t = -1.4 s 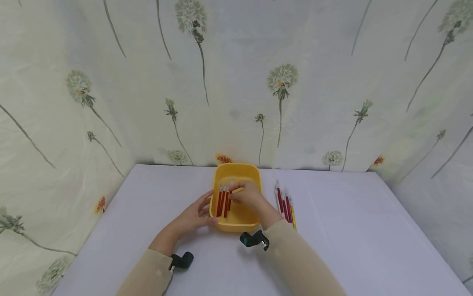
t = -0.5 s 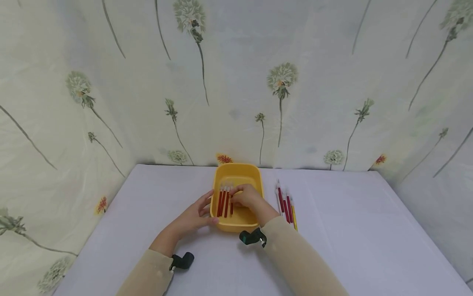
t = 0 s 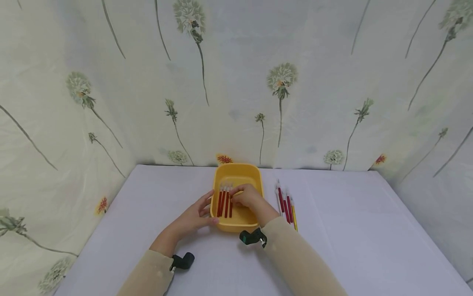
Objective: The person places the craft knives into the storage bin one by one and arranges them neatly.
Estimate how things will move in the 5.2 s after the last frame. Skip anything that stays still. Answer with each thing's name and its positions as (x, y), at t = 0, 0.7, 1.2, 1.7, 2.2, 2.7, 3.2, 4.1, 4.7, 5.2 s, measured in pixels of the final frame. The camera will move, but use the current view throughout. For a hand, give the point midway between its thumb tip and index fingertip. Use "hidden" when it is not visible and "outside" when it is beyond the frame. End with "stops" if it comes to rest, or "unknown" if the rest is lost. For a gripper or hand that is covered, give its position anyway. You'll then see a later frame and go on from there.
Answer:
gold craft knife: (294, 215) (294, 215) (294, 215) (294, 215) (294, 215) (295, 219) (295, 218) (297, 216) (301, 211) (296, 206)
right hand: (240, 195) (247, 187) (270, 188) (290, 193) (298, 202) (300, 209) (300, 211) (301, 210) (306, 205) (299, 198)

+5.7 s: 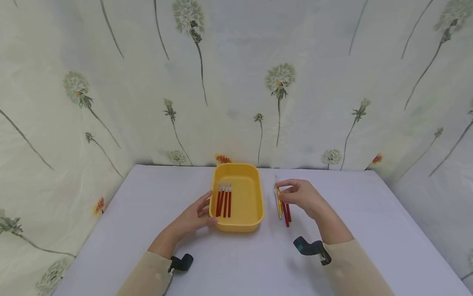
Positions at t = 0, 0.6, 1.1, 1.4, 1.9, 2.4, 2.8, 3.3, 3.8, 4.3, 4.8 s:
gold craft knife: (279, 200) (258, 193) (241, 194) (236, 196) (234, 199) stops
right hand: (284, 189) (263, 187) (247, 188) (243, 191) (241, 193) (241, 194) (241, 195) (242, 195) (242, 189) (255, 185) (278, 189)

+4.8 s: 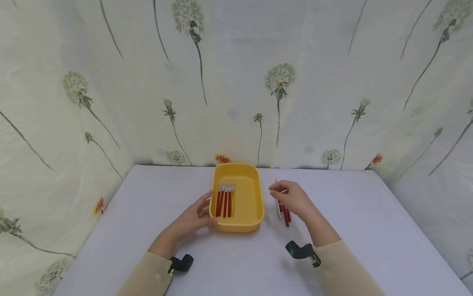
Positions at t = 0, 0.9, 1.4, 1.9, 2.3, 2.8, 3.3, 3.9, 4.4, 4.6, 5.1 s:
red craft knife: (288, 213) (288, 206) (290, 206) (292, 206) (292, 206) (292, 201) (284, 194) (265, 192) (248, 192) (244, 193) (237, 196)
right hand: (278, 189) (294, 200) (294, 202) (295, 203) (296, 202) (296, 196) (289, 188) (271, 185) (255, 188) (251, 189) (244, 193)

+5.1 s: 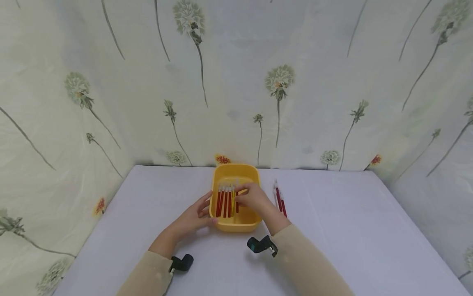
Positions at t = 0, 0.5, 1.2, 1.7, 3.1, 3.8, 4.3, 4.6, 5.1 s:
right hand: (244, 194) (244, 196) (244, 196) (252, 187) (289, 203) (291, 207) (293, 206) (292, 203) (282, 195)

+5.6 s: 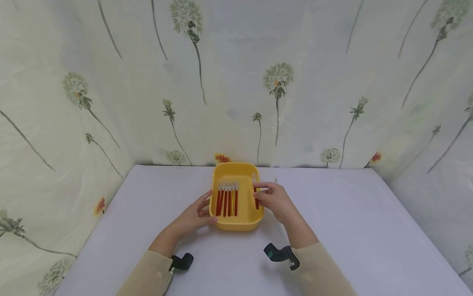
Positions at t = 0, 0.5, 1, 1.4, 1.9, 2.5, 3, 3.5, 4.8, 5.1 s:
red craft knife: (256, 193) (244, 193) (238, 195) (238, 197) (238, 198) (237, 200) (250, 206) stops
right hand: (262, 188) (250, 189) (243, 191) (245, 193) (246, 192) (247, 192) (250, 186) (268, 184) (285, 192) (285, 193)

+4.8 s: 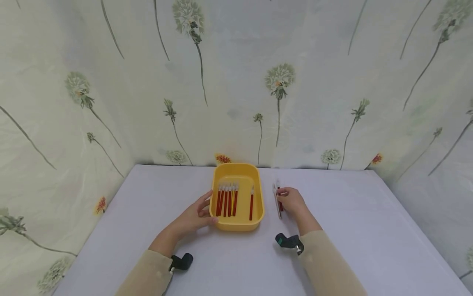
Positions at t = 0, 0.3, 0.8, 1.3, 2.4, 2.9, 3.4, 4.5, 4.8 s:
red craft knife: (280, 197) (280, 196) (285, 197) (290, 200) (264, 191) (251, 191) (243, 194) (240, 197) (239, 198)
right hand: (285, 193) (285, 194) (290, 196) (295, 199) (271, 188) (258, 188) (249, 192) (246, 195) (246, 195)

